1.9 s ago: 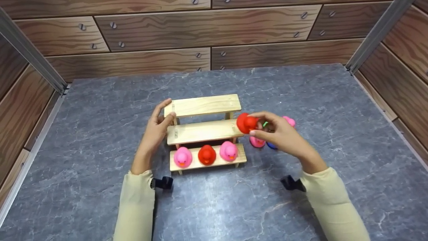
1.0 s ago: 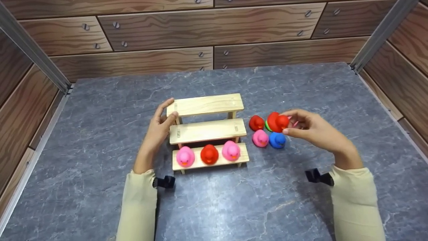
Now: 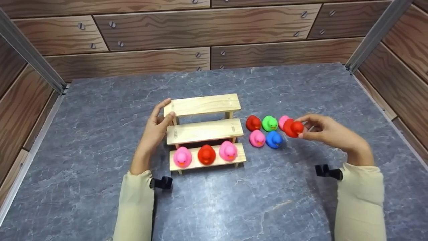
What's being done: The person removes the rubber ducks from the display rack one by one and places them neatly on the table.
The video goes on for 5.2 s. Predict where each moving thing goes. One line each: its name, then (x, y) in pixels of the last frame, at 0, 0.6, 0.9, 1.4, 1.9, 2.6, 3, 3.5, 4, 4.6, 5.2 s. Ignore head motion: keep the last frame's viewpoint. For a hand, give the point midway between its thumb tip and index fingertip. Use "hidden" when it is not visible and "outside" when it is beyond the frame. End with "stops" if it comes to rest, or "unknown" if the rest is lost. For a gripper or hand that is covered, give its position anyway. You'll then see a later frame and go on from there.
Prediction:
red rubber duck: (293, 128) (295, 135) (294, 137) stops
right hand: (299, 133) (302, 140) (301, 142) (300, 143) (299, 143) (301, 136) (293, 134) (276, 135) (258, 141) (244, 149) (235, 156)

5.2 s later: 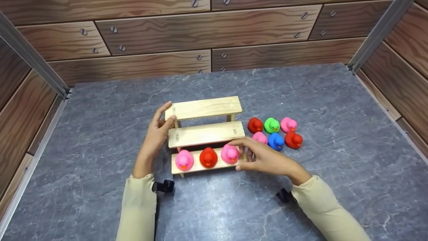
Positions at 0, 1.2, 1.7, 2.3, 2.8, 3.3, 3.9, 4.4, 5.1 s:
pink rubber duck: (230, 154) (231, 155) (231, 155) (239, 155) (244, 154) (250, 155) (257, 157) (261, 157) (265, 158)
right hand: (237, 158) (237, 159) (238, 160) (246, 161) (251, 159) (256, 161) (264, 163) (268, 163) (271, 164)

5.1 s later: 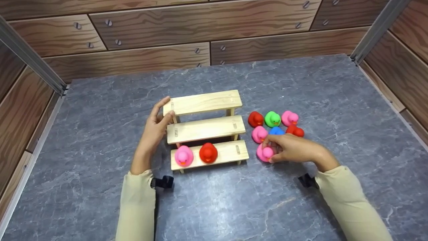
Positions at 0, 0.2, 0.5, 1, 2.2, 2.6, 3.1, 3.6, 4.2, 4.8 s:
right hand: (273, 158) (272, 158) (272, 157) (273, 157) (248, 155) (233, 155) (221, 156) (214, 159) stops

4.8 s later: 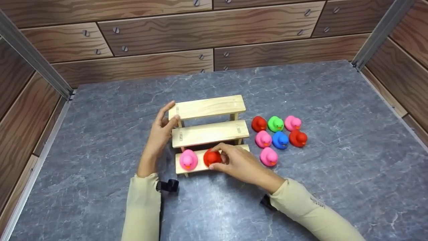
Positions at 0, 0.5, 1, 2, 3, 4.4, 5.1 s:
red rubber duck: (212, 158) (214, 157) (228, 149) (266, 142) (287, 149) (288, 156) (287, 157)
right hand: (216, 162) (218, 161) (234, 154) (271, 148) (293, 155) (294, 161) (294, 162)

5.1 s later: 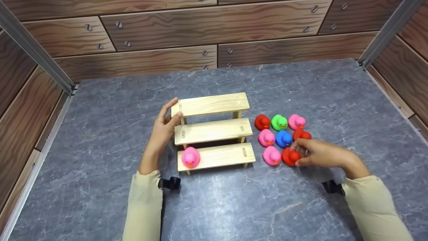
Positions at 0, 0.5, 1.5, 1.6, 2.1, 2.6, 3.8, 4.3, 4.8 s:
right hand: (297, 161) (297, 161) (296, 160) (295, 160) (283, 158) (274, 147) (219, 155) (205, 157) (199, 160)

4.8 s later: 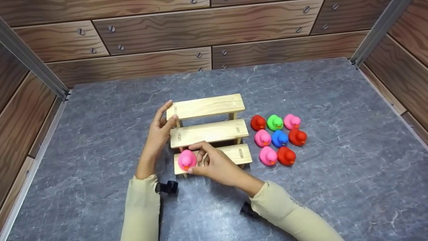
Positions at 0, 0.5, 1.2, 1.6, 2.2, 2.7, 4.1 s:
pink rubber duck: (187, 160) (187, 160) (187, 161) (187, 160) (196, 158) (217, 153) (283, 145)
right hand: (195, 162) (192, 166) (191, 165) (193, 165) (203, 165) (224, 159) (288, 151)

